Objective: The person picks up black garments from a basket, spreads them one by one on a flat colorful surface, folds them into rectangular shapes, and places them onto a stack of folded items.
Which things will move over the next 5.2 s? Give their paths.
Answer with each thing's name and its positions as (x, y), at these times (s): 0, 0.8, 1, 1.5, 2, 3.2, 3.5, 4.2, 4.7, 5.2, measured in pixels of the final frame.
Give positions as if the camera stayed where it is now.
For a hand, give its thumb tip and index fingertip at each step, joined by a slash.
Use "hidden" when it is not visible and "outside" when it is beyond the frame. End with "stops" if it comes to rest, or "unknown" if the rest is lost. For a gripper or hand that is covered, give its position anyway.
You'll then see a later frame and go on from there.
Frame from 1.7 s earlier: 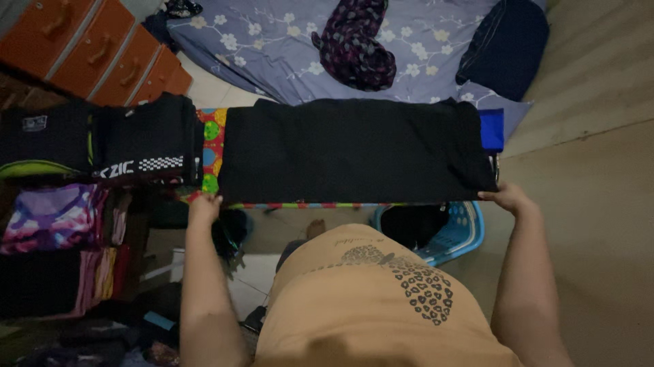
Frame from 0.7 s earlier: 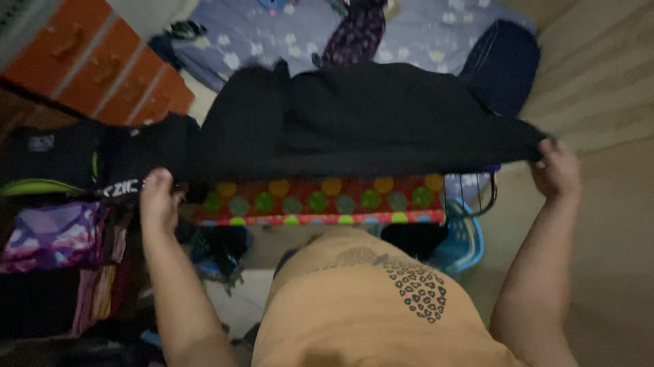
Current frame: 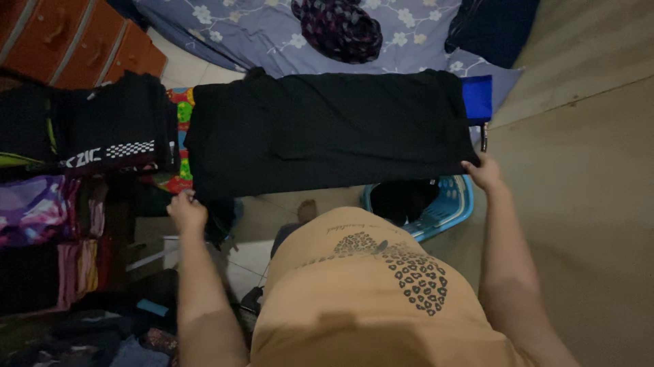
black T-shirt: (332, 133) (337, 138) (334, 135) (337, 129) (331, 128) (338, 133) (340, 131) (335, 127) (334, 122) (317, 130)
left hand: (194, 198)/(188, 189) (278, 156)/(279, 150) (276, 159)/(279, 139) (244, 178)/(229, 161) (229, 113)/(205, 94) (223, 160)/(219, 164) (208, 158)/(208, 158) (242, 179)/(220, 148) (240, 167)/(218, 134) (215, 81)/(192, 86)
right hand: (459, 159)/(469, 149) (463, 134)/(466, 129) (456, 125)/(463, 115) (321, 166)/(319, 144) (266, 122)/(282, 113) (273, 154)/(274, 146) (287, 151)/(276, 145) (291, 164)/(276, 134) (294, 149)/(290, 124) (403, 72)/(417, 67)

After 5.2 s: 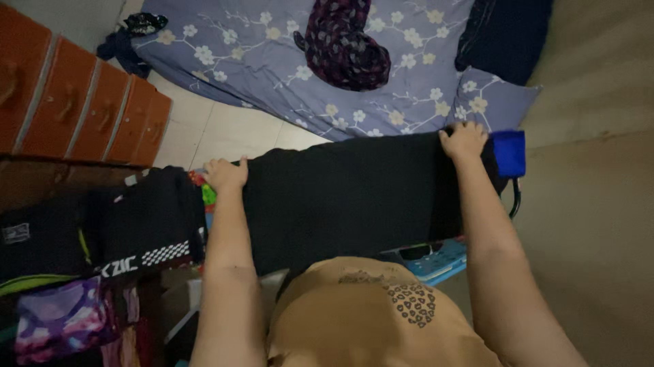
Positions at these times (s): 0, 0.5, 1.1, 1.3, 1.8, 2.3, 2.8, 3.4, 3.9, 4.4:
black T-shirt: (353, 199) (353, 197) (347, 192) (342, 195) (370, 217) (368, 226) (365, 227) (353, 224) stops
left hand: (245, 157)/(223, 163) (237, 152)/(230, 147) (203, 149)/(200, 143) (190, 148)/(187, 140) (227, 240)/(223, 228) (231, 257)/(225, 241) (231, 217)/(214, 220) (202, 207)/(197, 208) (277, 231)/(262, 212) (323, 249)/(314, 227)
right hand: (440, 133)/(455, 125) (446, 120)/(455, 119) (468, 112)/(471, 98) (484, 110)/(486, 93) (533, 188)/(533, 178) (528, 227)/(533, 220) (406, 220)/(409, 205) (377, 211)/(385, 189) (391, 210)/(401, 188) (480, 193)/(503, 187)

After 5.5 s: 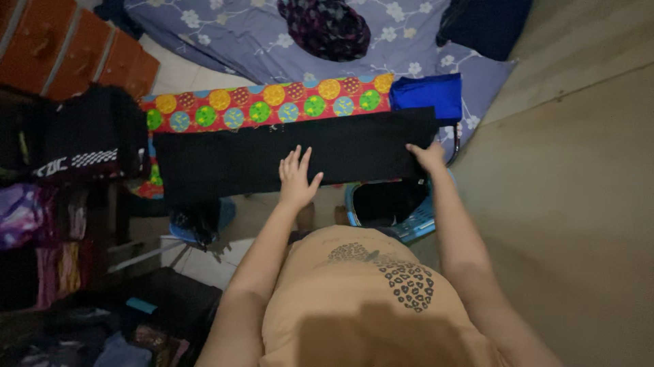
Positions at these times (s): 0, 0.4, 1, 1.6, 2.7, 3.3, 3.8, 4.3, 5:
black T-shirt: (296, 153) (256, 159) (232, 153) (219, 152) (208, 155) (223, 152) (184, 111) (223, 142) (233, 135)
left hand: (321, 175)/(308, 150) (261, 147)/(285, 145) (239, 144)/(237, 137) (166, 146)/(160, 143) (184, 161)/(200, 149) (212, 173)/(185, 162) (176, 142)/(197, 131) (203, 145)/(192, 143) (190, 119)/(186, 123)
right hand: (406, 146)/(423, 137) (304, 164)/(311, 140) (277, 165)/(277, 156) (252, 171)/(252, 161) (220, 154)/(227, 128) (239, 151)/(249, 142) (202, 151)/(175, 123) (242, 150)/(249, 138) (259, 96)/(271, 96)

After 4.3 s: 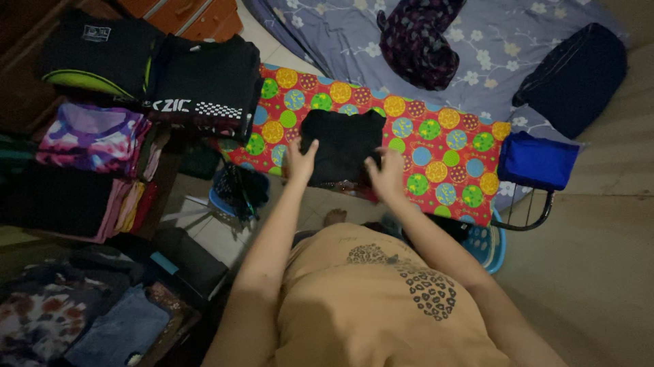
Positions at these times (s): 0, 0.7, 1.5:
black T-shirt: (342, 147) (344, 142) (270, 178)
left hand: (316, 144)/(301, 138) (312, 115)/(301, 116) (236, 187)/(244, 183)
right hand: (367, 162)/(376, 152) (386, 113)/(390, 115) (280, 195)/(275, 192)

